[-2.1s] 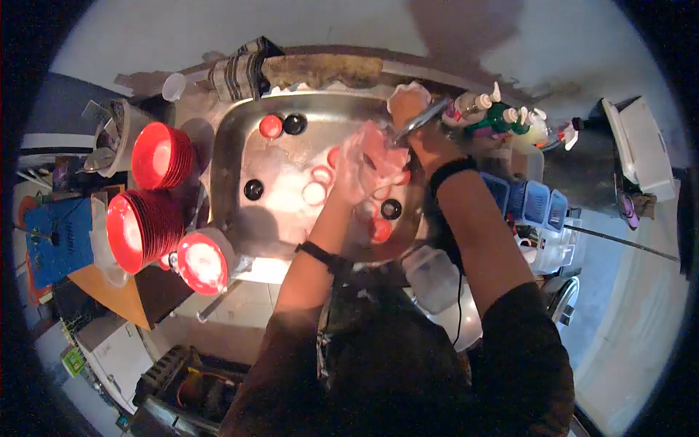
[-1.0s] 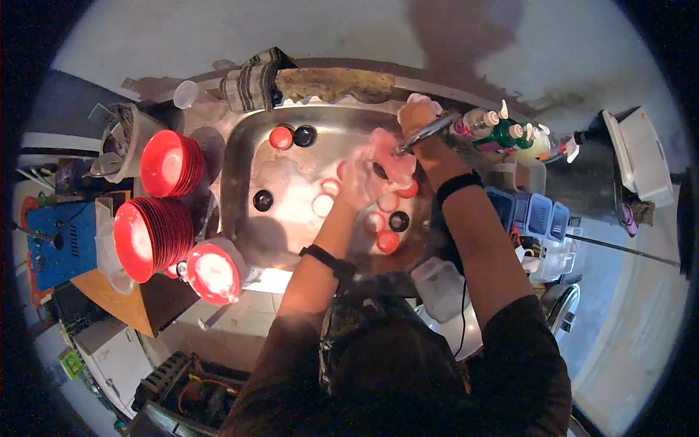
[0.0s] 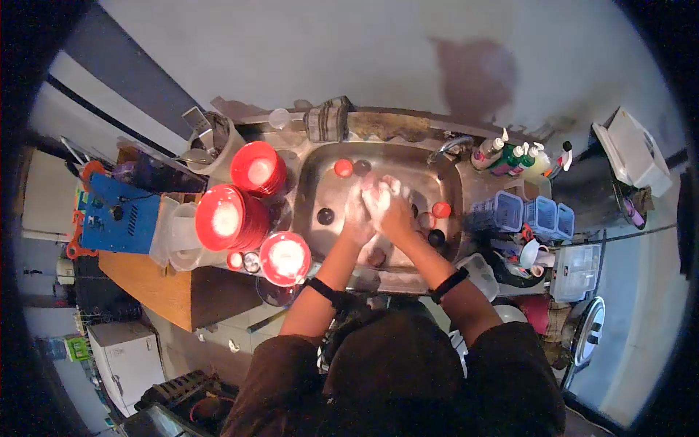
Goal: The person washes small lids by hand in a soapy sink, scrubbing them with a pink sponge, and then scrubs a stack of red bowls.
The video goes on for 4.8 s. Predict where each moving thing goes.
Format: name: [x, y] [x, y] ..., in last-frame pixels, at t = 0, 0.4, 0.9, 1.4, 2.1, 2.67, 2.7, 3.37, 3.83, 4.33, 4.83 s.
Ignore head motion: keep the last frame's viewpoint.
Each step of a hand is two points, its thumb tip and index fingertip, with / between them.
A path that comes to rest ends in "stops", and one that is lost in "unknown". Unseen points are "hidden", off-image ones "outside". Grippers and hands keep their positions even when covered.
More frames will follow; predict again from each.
pink sponge: [374, 188] [371, 186] [349, 203] [384, 185] [404, 175] [351, 197] [353, 197] [328, 208] [360, 209] [359, 217] [366, 221]
small black lid: hidden hidden hidden hidden [374, 193] [335, 207] [337, 204] hidden hidden hidden hidden
left hand: [356, 182]/[375, 172] [357, 186]/[367, 171] [331, 182]/[353, 177] [355, 198]/[365, 204] [355, 196]/[368, 189] [324, 191]/[334, 187] [331, 191]/[339, 186] [310, 193]/[335, 192] [341, 204]/[360, 208] [345, 211]/[371, 210] [353, 211]/[368, 206]
right hand: [366, 203]/[377, 185] [359, 204]/[360, 187] [350, 212]/[355, 198] [361, 196]/[373, 184] [367, 176]/[371, 172] [351, 233]/[346, 211] [350, 232]/[345, 212] [332, 238]/[336, 210] [345, 206]/[346, 201] [348, 226]/[354, 219] [351, 232]/[354, 207]

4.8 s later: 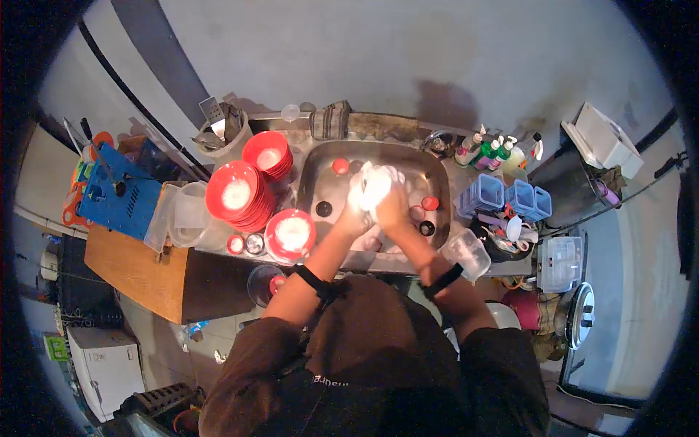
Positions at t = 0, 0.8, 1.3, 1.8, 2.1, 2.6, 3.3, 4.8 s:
pink sponge: [375, 184] [360, 181] [351, 178] [342, 202] [349, 209] [348, 215] [391, 242] [460, 205]
small black lid: hidden hidden hidden hidden [337, 215] [250, 247] [253, 243] [254, 243]
left hand: [363, 176]/[375, 173] [368, 190]/[369, 169] [352, 194]/[359, 183] [325, 183]/[342, 179] [333, 205]/[339, 196] [251, 252]/[254, 253] [248, 249]/[243, 248] [337, 218]/[332, 214]
right hand: [361, 193]/[364, 171] [364, 194]/[362, 179] [352, 190]/[352, 171] [335, 218]/[332, 196] [346, 228]/[335, 213] [350, 223]/[341, 211] [393, 244]/[392, 232] [462, 214]/[463, 203]

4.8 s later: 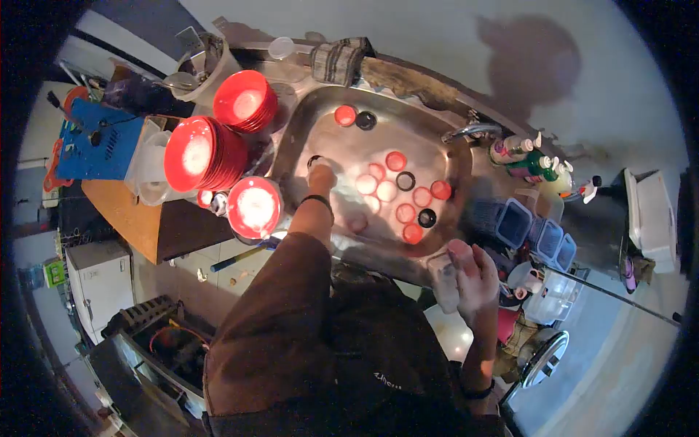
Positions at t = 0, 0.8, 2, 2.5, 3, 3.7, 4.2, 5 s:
pink sponge: [461, 256] [448, 262] [412, 220] [345, 198] [351, 221] [338, 219] [334, 232] [318, 244]
small black lid: [316, 163] hidden [389, 244] hidden hidden hidden hidden [308, 246]
left hand: [328, 175]/[325, 168] [348, 191]/[346, 193] [390, 227]/[391, 192] [322, 191]/[351, 189] [326, 214]/[356, 210] [306, 222]/[326, 209] [314, 244]/[329, 227] [313, 214]/[333, 211]
right hand: [458, 269]/[466, 254] [445, 277]/[456, 261] [394, 217]/[402, 200] [343, 230]/[339, 208] [342, 220]/[346, 204] [332, 229]/[330, 219] [313, 255]/[313, 237] [309, 257]/[310, 236]

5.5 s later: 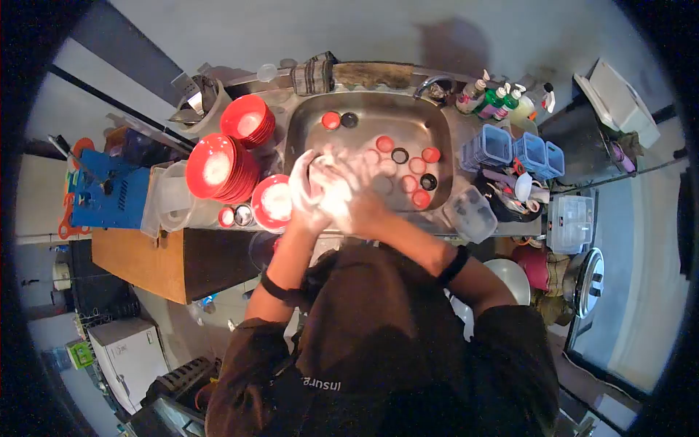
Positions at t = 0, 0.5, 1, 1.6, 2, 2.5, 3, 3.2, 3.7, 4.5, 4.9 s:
pink sponge: [325, 177] [345, 157] [364, 163] [327, 183] [333, 151] [328, 152] [300, 182] [315, 164] [315, 172] [311, 177] [296, 186]
small black lid: [334, 170] [330, 173] [345, 147] [312, 184] [321, 182] [322, 185] hidden hidden hidden [298, 192] [279, 202]
left hand: [313, 158]/[334, 150] [325, 159]/[328, 147] [342, 150]/[335, 133] [300, 162]/[319, 157] [312, 166]/[324, 151] [312, 170]/[326, 168] [276, 158]/[285, 143] [284, 166]/[298, 152] [291, 164]/[308, 154] [287, 190]/[301, 192] [274, 207]/[280, 202]
right hand: [331, 196]/[323, 173] [344, 162]/[336, 147] [342, 148]/[336, 146] [327, 196]/[319, 180] [320, 159]/[323, 145] [322, 169]/[312, 151] [301, 200]/[294, 167] [321, 188]/[301, 174] [309, 187]/[301, 178] [300, 182]/[294, 174] [284, 192]/[283, 185]

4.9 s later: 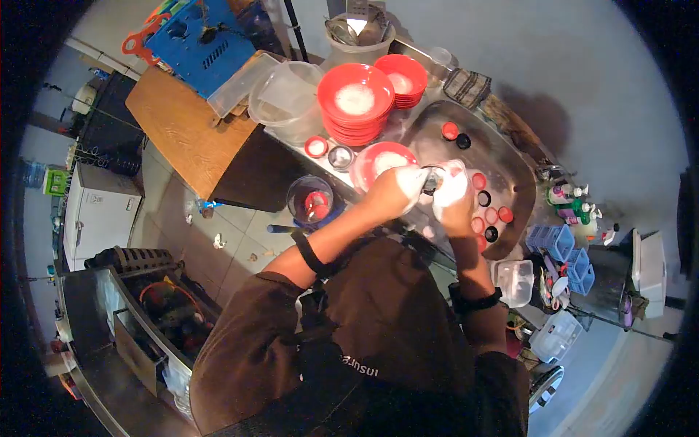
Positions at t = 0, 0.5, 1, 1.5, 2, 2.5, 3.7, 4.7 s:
pink sponge: [452, 179] [474, 179] [484, 178] hidden hidden hidden [543, 251] [557, 248]
small black lid: [430, 180] [334, 167] [340, 157] stops
small black lid: [463, 141] [463, 141] [463, 141] [463, 141] [462, 140] [470, 167] [515, 235] [503, 213]
left hand: [426, 182]/[428, 180] [338, 160]/[339, 174] [338, 160]/[336, 169] [337, 161]/[322, 165] [331, 157]/[324, 163] [367, 168]/[364, 169] [527, 226]/[526, 227] [508, 197]/[518, 209]
right hand: [439, 176]/[439, 168] [461, 170]/[461, 176] [475, 167]/[477, 174] [463, 146]/[472, 136] [460, 149]/[466, 145] [465, 171]/[467, 171] [537, 263]/[547, 254] [552, 255]/[555, 249]

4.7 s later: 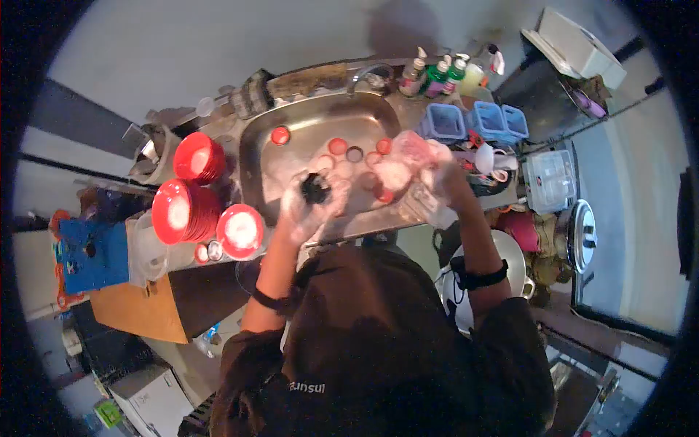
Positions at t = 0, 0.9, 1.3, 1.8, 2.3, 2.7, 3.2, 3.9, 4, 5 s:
pink sponge: [411, 151] [270, 169] [280, 164] [278, 199] [274, 219] [286, 233] [282, 226] [295, 230] [291, 210] [301, 153]
small black lid: [316, 188] hidden hidden hidden hidden hidden hidden [285, 197] hidden hidden
small red lid: [280, 135] [280, 135] [280, 135] [280, 135] [280, 135] [281, 151] [306, 195] [322, 193] [312, 191] hidden
left hand: [307, 171]/[325, 169] [274, 174]/[289, 166] [265, 176]/[279, 173] [275, 200]/[283, 194] [284, 219]/[276, 210] [292, 233]/[290, 227] [289, 230]/[284, 217] [283, 209]/[295, 212] [279, 196]/[294, 197] [304, 158]/[322, 153]
right hand: [410, 164]/[412, 153] [279, 186]/[280, 171] [276, 191]/[282, 176] [282, 204]/[286, 196] [298, 157]/[300, 149] [282, 153]/[283, 152] [305, 203]/[302, 188] [328, 187]/[334, 180] [309, 191]/[311, 181] [328, 164]/[329, 147]

